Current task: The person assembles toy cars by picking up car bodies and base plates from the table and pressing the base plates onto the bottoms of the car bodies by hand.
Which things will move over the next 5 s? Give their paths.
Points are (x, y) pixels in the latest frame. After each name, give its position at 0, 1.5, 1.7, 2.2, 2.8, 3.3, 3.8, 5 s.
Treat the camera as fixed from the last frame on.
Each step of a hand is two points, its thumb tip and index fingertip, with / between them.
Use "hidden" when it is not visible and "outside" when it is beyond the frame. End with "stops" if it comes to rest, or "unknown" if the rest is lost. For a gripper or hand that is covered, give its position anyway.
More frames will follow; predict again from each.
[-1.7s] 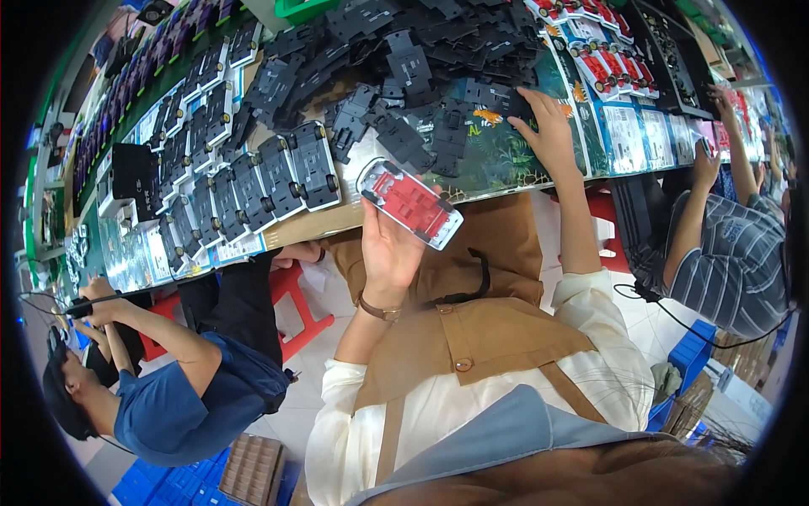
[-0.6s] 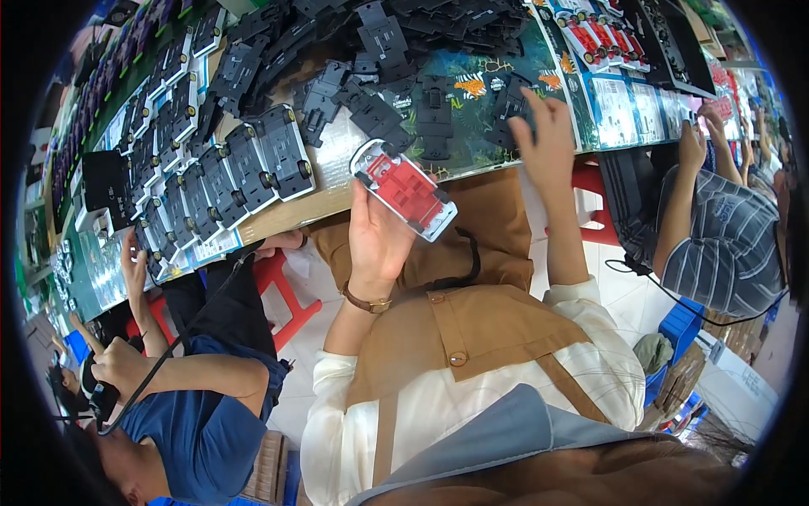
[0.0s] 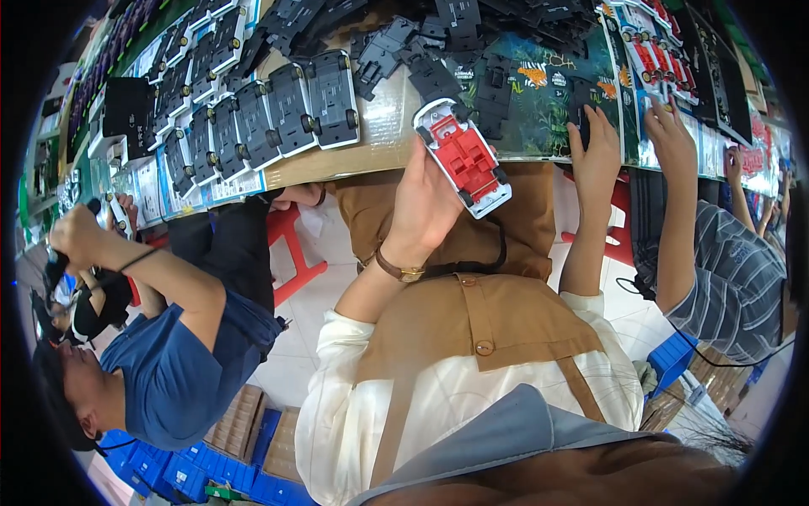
white toy car body with red interior: (463, 158) (456, 150) (457, 151) (453, 152) (442, 149) (444, 143) (187, 139) hidden
black base plate: (579, 111) (466, 154) (466, 154) (459, 152) (443, 151) (446, 144) (186, 137) hidden
left hand: (412, 136)/(462, 123) (419, 143)/(459, 122) (455, 151)/(455, 122) (462, 153)/(450, 124) (445, 147)/(438, 122) (445, 139)/(434, 112) (175, 129)/(169, 125) (144, 187)/(149, 180)
right hand: (572, 125)/(587, 109) (479, 193)/(489, 157) (477, 188)/(490, 155) (472, 172)/(480, 154) (472, 170)/(485, 127) (467, 161)/(478, 129) (516, 157)/(511, 132) (558, 145)/(554, 139)

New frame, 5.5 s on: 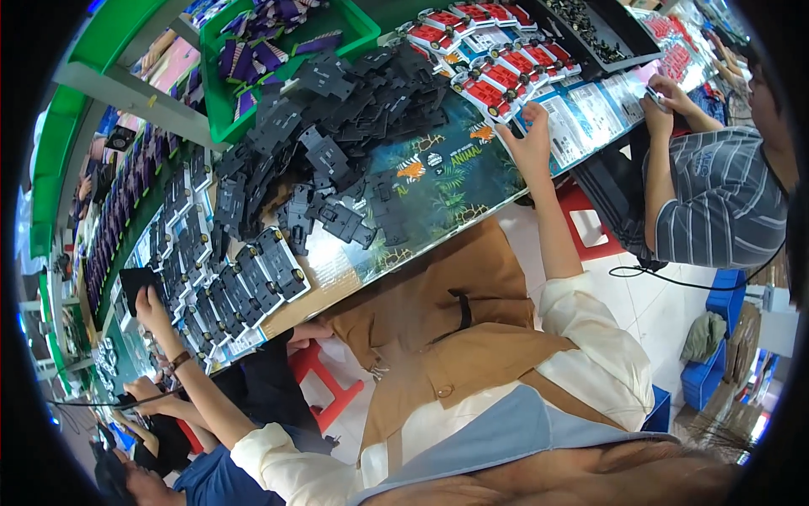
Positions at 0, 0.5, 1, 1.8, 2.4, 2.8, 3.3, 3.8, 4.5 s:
white toy car body with red interior: (488, 97) (507, 140) (376, 237) (333, 269) (347, 268) (355, 267) (371, 258) (375, 254) (355, 259)
black base plate: (324, 154) (324, 154) (324, 154) (324, 154) (329, 153) (457, 178) (449, 174) (393, 237) (357, 259)
left hand: (146, 287)/(143, 284) (416, 229)/(437, 217) (343, 237)/(375, 203) (304, 275)/(326, 236) (313, 272)/(331, 244) (323, 268)/(343, 242) (342, 258)/(359, 230) (351, 254)/(374, 228) (348, 260)/(379, 230)
right hand: (499, 125)/(528, 105) (516, 172)/(539, 154) (416, 270)/(426, 224) (389, 214)/(390, 185) (350, 171)/(353, 137) (470, 197)/(478, 166) (460, 191)/(472, 169) (426, 253)/(430, 224) (396, 277)/(391, 246)

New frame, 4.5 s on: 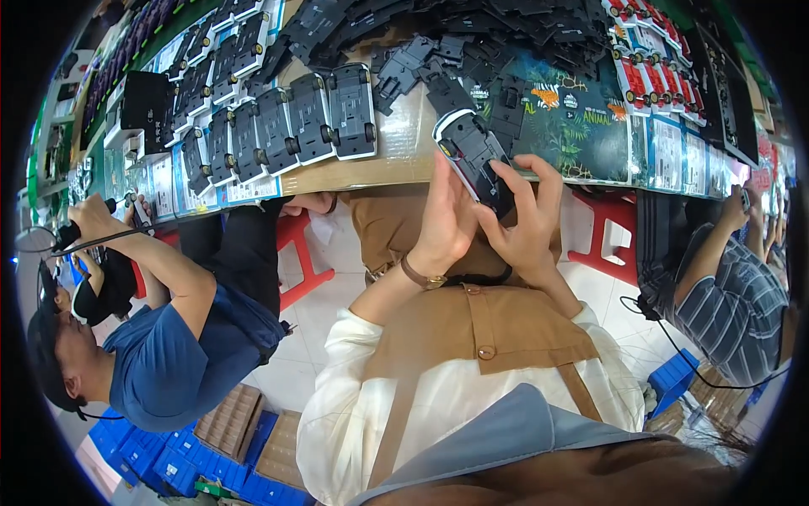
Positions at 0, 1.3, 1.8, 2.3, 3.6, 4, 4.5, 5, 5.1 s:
white toy car body with red interior: (473, 161) (244, 119) (168, 174) hidden hidden hidden hidden hidden hidden
black base plate: (480, 162) (239, 119) (166, 173) hidden hidden hidden hidden hidden hidden
white toy car body with red interior: (631, 82) (631, 82) (631, 82) (631, 82) (417, 166) (429, 173) (434, 179) (459, 173) (463, 172)
black base plate: (507, 111) (507, 111) (507, 111) (507, 111) (509, 122) (539, 145) (543, 136) (561, 141) (552, 158)
left hand: (434, 154)/(480, 138) (241, 122)/(217, 105) (155, 154)/(154, 159) (162, 199)/(153, 200) (369, 160)/(415, 132) (378, 163)/(427, 140) (389, 167)/(442, 148) (412, 157)/(452, 141) (415, 157)/(456, 139)
right hand: (485, 200)/(503, 165) (567, 168)/(554, 151) (587, 166)/(574, 151) (607, 151)/(602, 138) (499, 174)/(511, 146) (581, 158)/(579, 151) (556, 109)/(573, 95) (541, 148)/(561, 119) (526, 171)/(549, 133)

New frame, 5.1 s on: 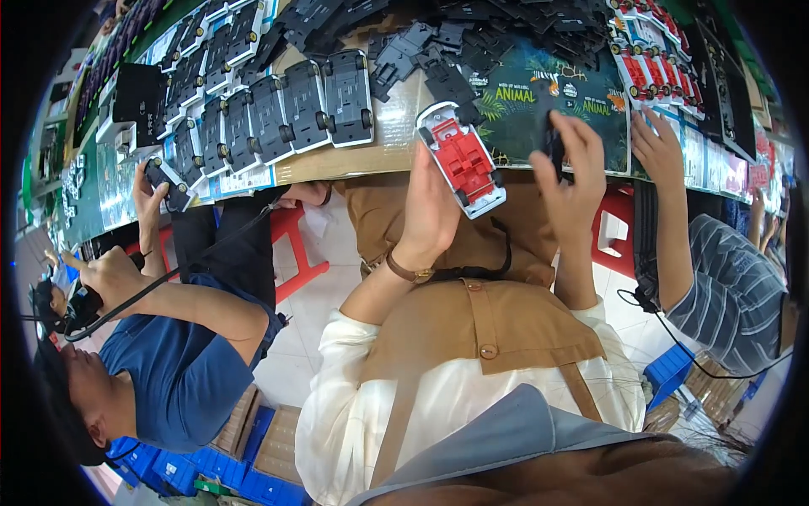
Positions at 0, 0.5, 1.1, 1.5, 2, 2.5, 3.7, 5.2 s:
white toy car body with red interior: (461, 159) (467, 156) (433, 143) (189, 120) hidden hidden hidden hidden
black base plate: (554, 145) (474, 161) (432, 146) (194, 113) hidden hidden hidden hidden
white toy car body with red interior: (635, 73) (635, 73) (635, 73) (635, 73) (635, 73) (635, 73) (390, 162) (449, 154)
black base plate: (450, 86) (450, 86) (450, 86) (450, 86) (450, 86) (450, 86) (457, 93) (467, 158)
left hand: (413, 143)/(456, 125) (427, 148)/(474, 131) (426, 142)/(422, 116) (185, 121)/(179, 109) (157, 155)/(156, 157) (150, 150)/(145, 159) (344, 168)/(382, 136) (410, 144)/(458, 128)
right hand: (527, 158)/(551, 119) (467, 196)/(481, 148) (531, 165)/(532, 129) (550, 160)/(544, 140) (559, 164)/(556, 147) (619, 114)/(651, 118) (470, 124)/(478, 99) (478, 198)/(487, 158)

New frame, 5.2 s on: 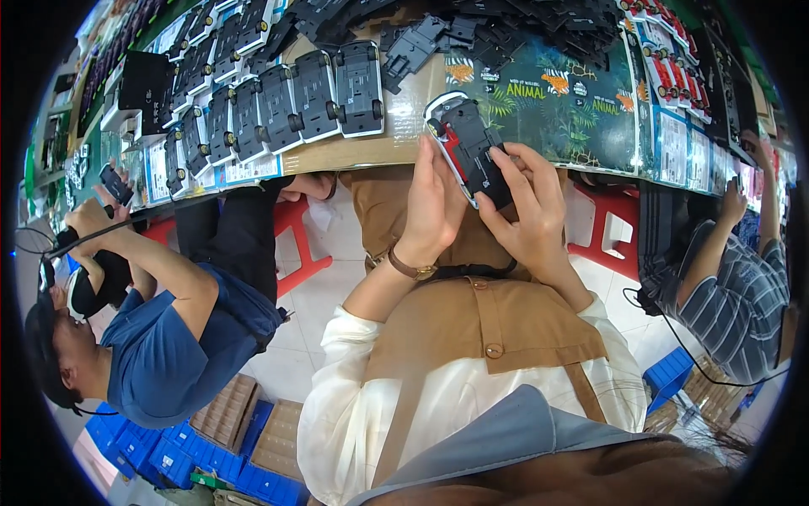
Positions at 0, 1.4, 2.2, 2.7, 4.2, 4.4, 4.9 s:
white toy car body with red interior: (458, 149) (451, 126) hidden hidden hidden hidden hidden
black base plate: (478, 152) (442, 131) hidden hidden hidden hidden hidden
white toy car body with red interior: (660, 76) hidden hidden hidden (532, 144) (463, 143) (436, 152)
left hand: (420, 137)/(468, 122) (440, 136)/(410, 95) (176, 146)/(171, 148) (99, 141)/(100, 146) (481, 132)/(524, 116) (417, 138)/(464, 113) (384, 147)/(432, 121)
right hand: (487, 193)/(498, 152) (502, 155)/(506, 117) (568, 136)/(566, 116) (587, 139)/(588, 122) (549, 189)/(591, 178) (504, 177)/(533, 143) (521, 149)/(526, 132)

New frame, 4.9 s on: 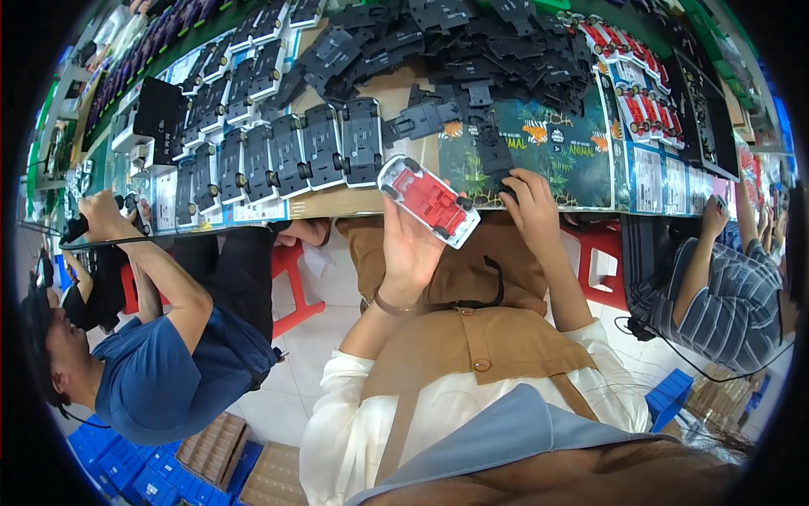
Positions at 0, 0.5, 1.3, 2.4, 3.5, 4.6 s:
white toy car body with red interior: (429, 201) (430, 201) (461, 201) (463, 197) (286, 139) (161, 168)
black base plate: (494, 158) (524, 185) (540, 158) (464, 198) (285, 138) (161, 166)
left hand: (383, 196)/(426, 173) (386, 195)/(427, 173) (423, 188)/(455, 176) (460, 194)/(460, 170) (287, 145)/(256, 130) (162, 163)/(141, 157)
right hand: (505, 196)/(509, 180) (548, 193)/(546, 175) (532, 173)/(546, 149) (508, 214)/(508, 186) (509, 209)/(512, 167) (544, 199)/(542, 178)

